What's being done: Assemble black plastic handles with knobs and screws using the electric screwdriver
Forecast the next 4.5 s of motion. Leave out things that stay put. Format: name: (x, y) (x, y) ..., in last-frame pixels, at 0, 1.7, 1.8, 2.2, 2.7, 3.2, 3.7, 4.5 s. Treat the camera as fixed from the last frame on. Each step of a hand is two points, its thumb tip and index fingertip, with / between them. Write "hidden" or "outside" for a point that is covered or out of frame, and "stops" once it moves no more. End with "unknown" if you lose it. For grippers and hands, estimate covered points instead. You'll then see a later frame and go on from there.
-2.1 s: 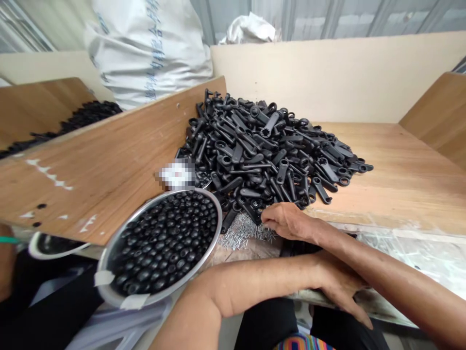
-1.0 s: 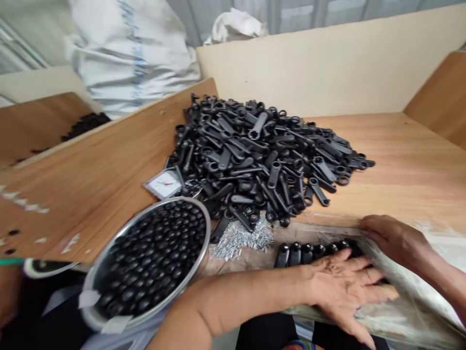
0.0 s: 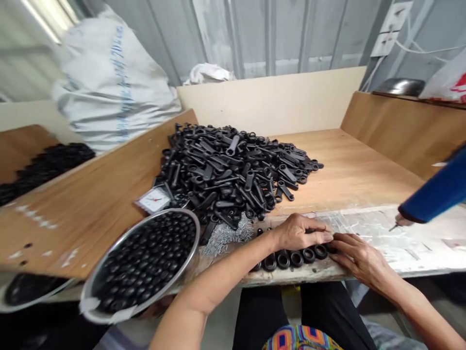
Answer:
black plastic crank handle: hidden hidden outside outside (281, 332) (283, 336) (291, 341) (296, 306)
round black plastic knob: hidden hidden hidden outside (308, 348) (307, 344) outside (278, 289)
right hand: (334, 250)/(330, 249) (133, 266)/(135, 267) (128, 276)/(124, 281) outside outside/(300, 328) (306, 346)/(294, 332) outside/(302, 347) outside/(319, 331)

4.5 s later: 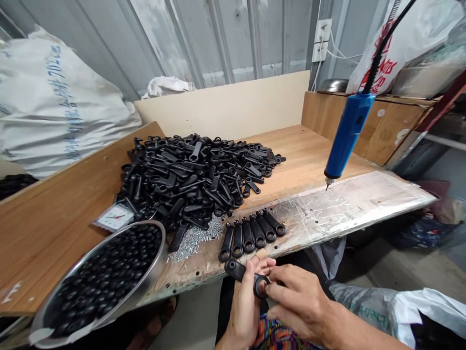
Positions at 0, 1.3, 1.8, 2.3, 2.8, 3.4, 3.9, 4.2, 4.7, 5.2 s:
black plastic crank handle: (246, 276) (279, 214) stops
round black plastic knob: (231, 266) (272, 206) stops
left hand: (248, 260)/(265, 252) (293, 263)/(291, 234) (289, 271)/(289, 249) unknown
right hand: (274, 301)/(263, 289) (292, 226)/(289, 228) (289, 219)/(284, 219) unknown

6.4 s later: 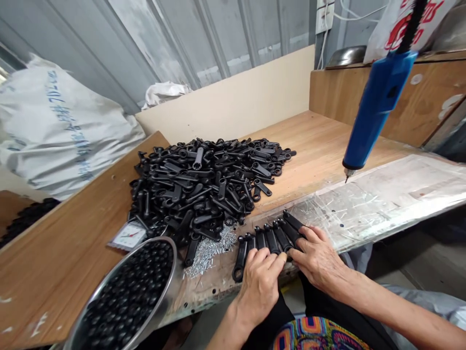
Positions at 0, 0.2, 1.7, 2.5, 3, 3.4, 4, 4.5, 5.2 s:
black plastic crank handle: hidden hidden hidden hidden outside outside (221, 347) (219, 339) (231, 340)
round black plastic knob: hidden hidden hidden hidden hidden hidden (230, 325) (221, 332) hidden
right hand: (296, 256)/(296, 260) (295, 259)/(297, 262) (284, 204)/(279, 201) unknown

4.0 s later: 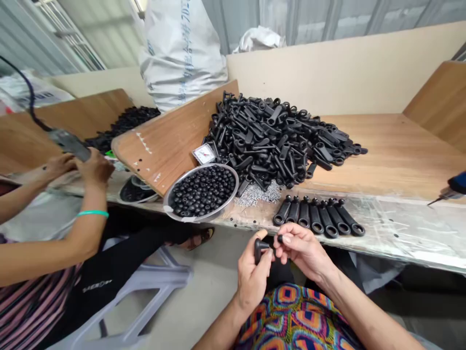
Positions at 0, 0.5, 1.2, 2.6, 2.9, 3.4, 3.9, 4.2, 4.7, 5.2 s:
black plastic crank handle: (259, 251) (259, 247) (261, 254) (285, 261) (286, 256) (280, 242) (283, 244) (312, 255) (371, 203) (358, 213)
round black plastic knob: (280, 239) (272, 240) hidden (286, 249) (287, 243) (285, 238) (277, 235) (297, 236) (363, 190) (346, 199)
left hand: (269, 249)/(264, 234) (264, 247)/(261, 230) (257, 254)/(251, 233) (279, 248)/(277, 227) (278, 246)/(279, 225) (277, 244)/(276, 221) (291, 240)/(295, 241) (306, 234)/(319, 238) unknown
right hand: (282, 238)/(279, 236) (275, 241)/(270, 237) (263, 248)/(262, 249) (291, 245)/(287, 254) (294, 242)/(288, 248) (290, 236)/(285, 242) (303, 258)/(294, 244) (321, 283)/(316, 274) (379, 220)/(374, 221) (375, 224)/(368, 226)

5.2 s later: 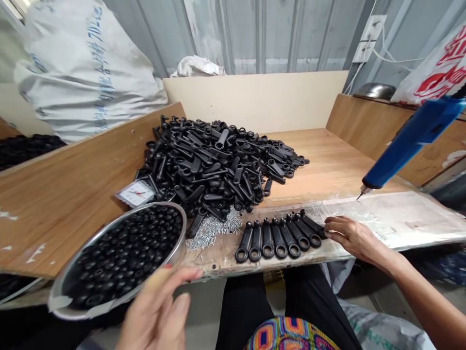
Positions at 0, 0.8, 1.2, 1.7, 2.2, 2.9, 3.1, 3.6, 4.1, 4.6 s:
black plastic crank handle: hidden (277, 176) (243, 221) (177, 331) (197, 321) (224, 307) (234, 301) (216, 330) (207, 314) (210, 297)
round black plastic knob: hidden hidden hidden hidden hidden (241, 290) (250, 298) (238, 294) (227, 291) (213, 290)
left hand: (176, 298)/(164, 271) (215, 252)/(218, 242) (227, 262)/(219, 245) (174, 327)/(182, 304) unknown
right hand: (328, 232)/(324, 235) (280, 185)/(284, 184) (257, 220)/(260, 225) (140, 279)/(152, 278) (154, 231)/(152, 231) (246, 291)/(236, 285) (253, 298)/(244, 294) (250, 314)/(231, 315) (238, 299)/(232, 300) (215, 291)/(210, 290)

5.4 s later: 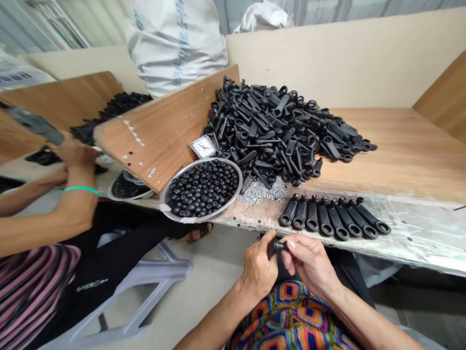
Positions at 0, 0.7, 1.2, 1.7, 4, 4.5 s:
black plastic crank handle: (274, 249) (305, 250) (397, 201) hidden hidden hidden
round black plastic knob: (282, 246) (294, 234) (395, 185) hidden hidden hidden
left hand: (274, 247)/(275, 233) (315, 238)/(315, 228) unknown
right hand: (290, 243)/(284, 250) (324, 278)/(317, 267) (401, 217)/(396, 211) (430, 215)/(417, 209) unknown

